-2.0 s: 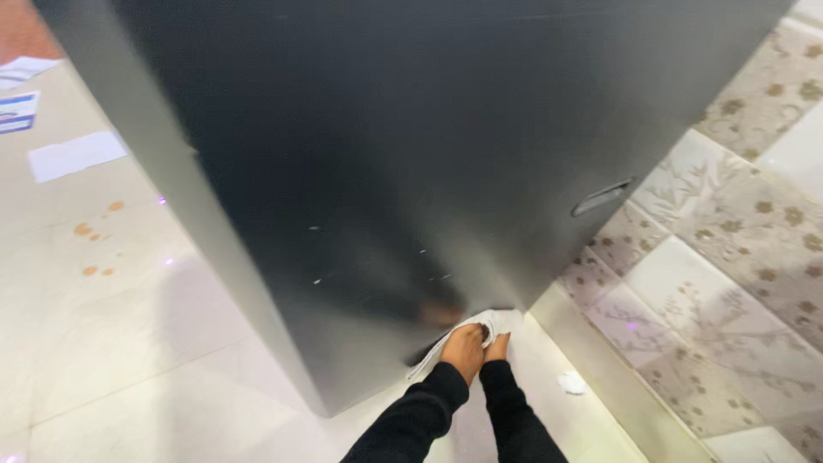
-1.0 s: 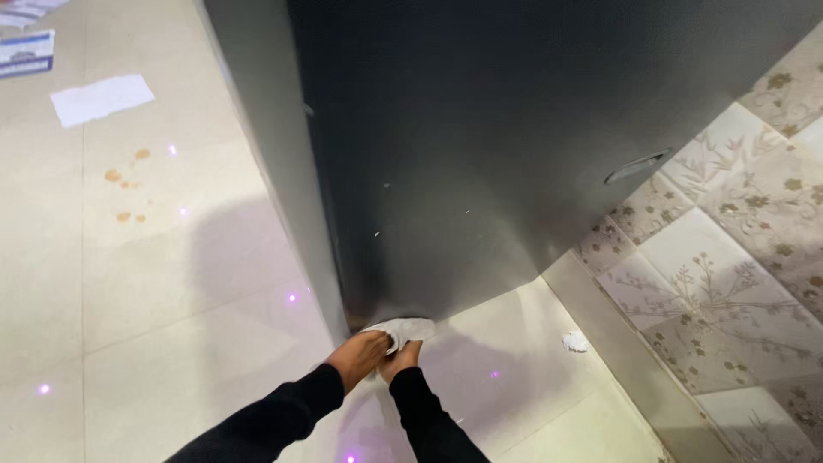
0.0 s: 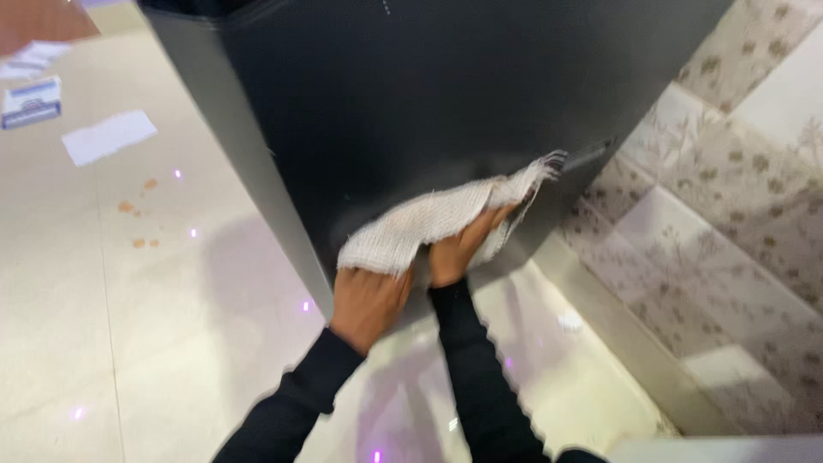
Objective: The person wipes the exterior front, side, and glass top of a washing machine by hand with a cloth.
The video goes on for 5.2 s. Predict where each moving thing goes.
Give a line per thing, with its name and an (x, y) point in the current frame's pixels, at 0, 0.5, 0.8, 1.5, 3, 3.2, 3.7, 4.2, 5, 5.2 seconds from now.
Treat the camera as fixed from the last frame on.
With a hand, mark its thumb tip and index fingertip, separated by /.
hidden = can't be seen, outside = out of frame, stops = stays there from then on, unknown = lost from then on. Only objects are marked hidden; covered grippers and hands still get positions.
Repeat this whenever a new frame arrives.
off-white woven cloth: (437, 216) (579, 139) (627, 134) (500, 242) (336, 306) (346, 308) (349, 295) (363, 280) (386, 221) (390, 187)
left hand: (408, 268)/(405, 249) (538, 173)/(548, 142) (585, 174)/(603, 137) (473, 278)/(488, 254) (367, 311)/(345, 310) (363, 307)/(338, 307) (364, 297)/(328, 287) (364, 285)/(302, 253) (392, 230)/(311, 194) (399, 196)/(313, 149)
right hand: (461, 202)/(506, 191) (633, 113)/(682, 112) (639, 115)/(682, 107) (515, 240)/(503, 227) (387, 330)/(376, 329) (371, 329)/(360, 328) (384, 298)/(387, 289) (379, 293)/(386, 275) (404, 240)/(419, 211) (405, 209)/(430, 171)

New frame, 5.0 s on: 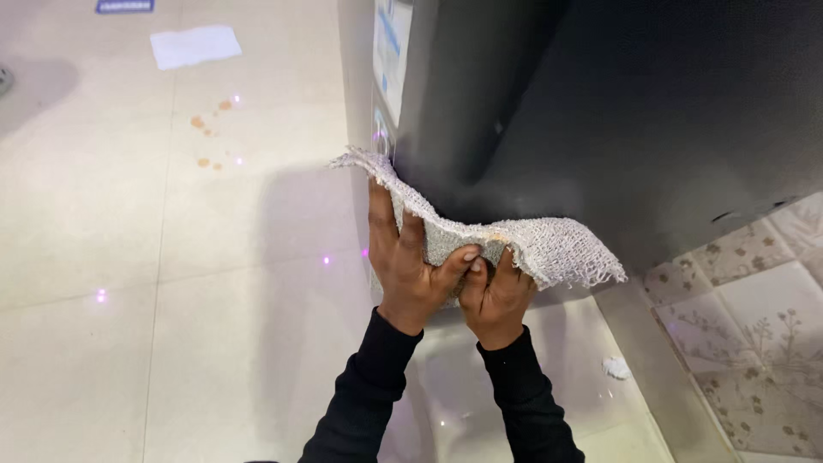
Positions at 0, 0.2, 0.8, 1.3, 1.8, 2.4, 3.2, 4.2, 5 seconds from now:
off-white woven cloth: (469, 238) (485, 205) (511, 108) (559, 68) (610, 50) outside outside outside outside
left hand: (478, 252)/(410, 206) (495, 219)/(427, 159) (520, 111)/(474, 7) (550, 97)/(537, 1) (600, 90)/outside (700, 72)/outside outside outside outside
right hand: (477, 257)/(498, 229) (489, 228)/(526, 192) (512, 163)/(553, 127) (560, 133)/(597, 101) (605, 112)/(651, 70) (729, 60)/(762, 21) outside outside outside

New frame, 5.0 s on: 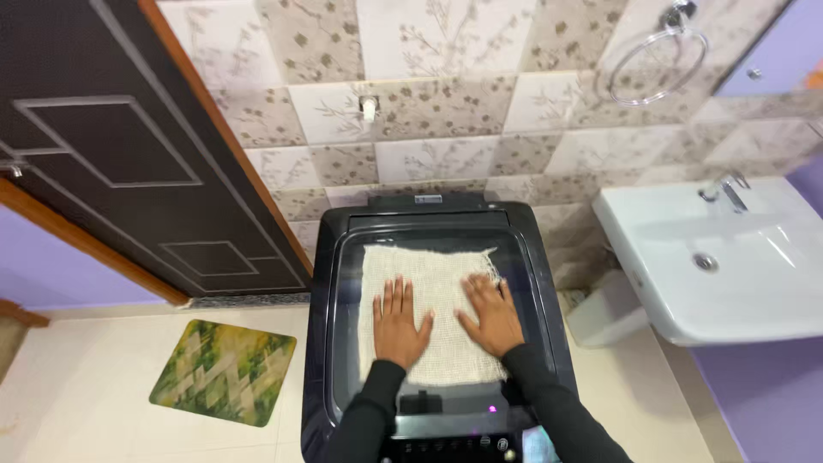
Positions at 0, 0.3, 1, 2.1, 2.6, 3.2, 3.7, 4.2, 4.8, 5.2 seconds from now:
off-white woven cloth: (432, 311) (433, 305) (426, 278) (429, 270) (426, 345) (417, 347) (415, 331) (412, 295) (410, 248) (413, 227)
left hand: (429, 314)/(405, 282) (429, 317)/(406, 283) (429, 301)/(405, 269) (425, 282)/(416, 281) (417, 356)/(402, 353) (418, 353)/(410, 325) (416, 334)/(409, 306) (414, 298)/(408, 272) (412, 246)/(403, 226) (416, 224)/(402, 207)
right hand: (459, 313)/(466, 279) (444, 328)/(461, 294) (434, 310)/(440, 276) (435, 289)/(440, 278) (430, 362)/(453, 363) (428, 360)/(432, 328) (422, 340)/(424, 309) (422, 303)/(421, 277) (418, 250)/(417, 227) (422, 226)/(422, 208)

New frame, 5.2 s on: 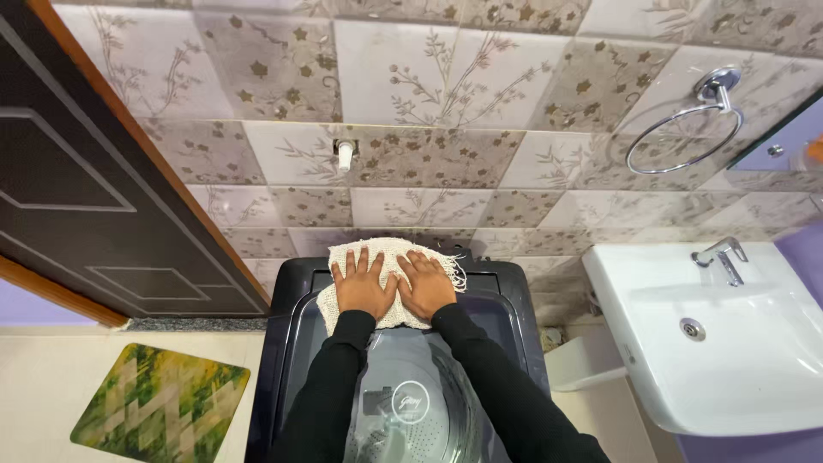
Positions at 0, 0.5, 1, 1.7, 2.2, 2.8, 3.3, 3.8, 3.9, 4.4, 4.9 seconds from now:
off-white woven cloth: (390, 278) (404, 282) (455, 287) (488, 340) outside outside outside outside outside outside outside
left hand: (394, 275)/(379, 252) (408, 276)/(393, 253) (463, 278)/(451, 255) (528, 357)/(522, 328) outside outside outside outside outside outside (289, 457)/(262, 410)
right hand: (400, 279)/(401, 256) (415, 279)/(415, 257) (470, 283)/(474, 261) (523, 365)/(522, 354) outside outside outside outside outside outside outside/(331, 408)

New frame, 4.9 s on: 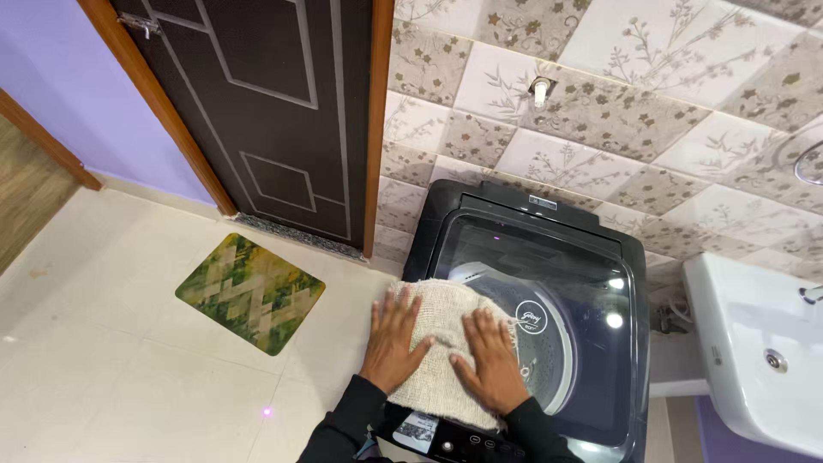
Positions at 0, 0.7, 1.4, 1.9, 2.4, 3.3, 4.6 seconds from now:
off-white woven cloth: (440, 347) (444, 312) (457, 233) (483, 238) (543, 254) (573, 318) (439, 399)
left hand: (432, 338)/(417, 295) (439, 313)/(435, 282) (454, 230)/(444, 203) (481, 231)/(479, 210) (540, 249)/(543, 227) (574, 341)/(590, 285) (426, 426)/(448, 389)
right hand: (454, 355)/(468, 313) (445, 322)/(452, 290) (458, 241)/(469, 214) (487, 244)/(504, 215) (547, 263)/(571, 230) (598, 336)/(627, 314) (442, 449)/(457, 407)

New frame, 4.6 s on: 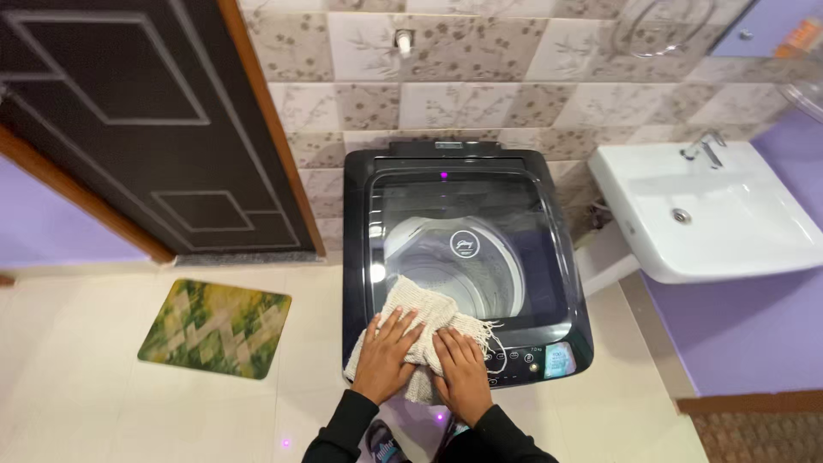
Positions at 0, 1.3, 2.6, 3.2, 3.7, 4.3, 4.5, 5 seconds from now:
off-white woven cloth: (419, 334) (492, 371) (466, 365) (393, 348) (385, 327) (385, 290) (382, 276) (388, 223)
left hand: (415, 361)/(423, 322) (497, 416)/(480, 376) (440, 415)/(449, 378) (383, 394)/(370, 348) (378, 357)/(355, 313) (385, 306)/(366, 271) (383, 292)/(357, 245) (389, 222)/(380, 194)
right hand: (436, 375)/(436, 334) (507, 405)/(501, 375) (461, 400)/(471, 364) (385, 395)/(387, 354) (367, 327)/(373, 297) (382, 290)/(394, 253) (383, 275)/(394, 240) (388, 233)/(408, 205)

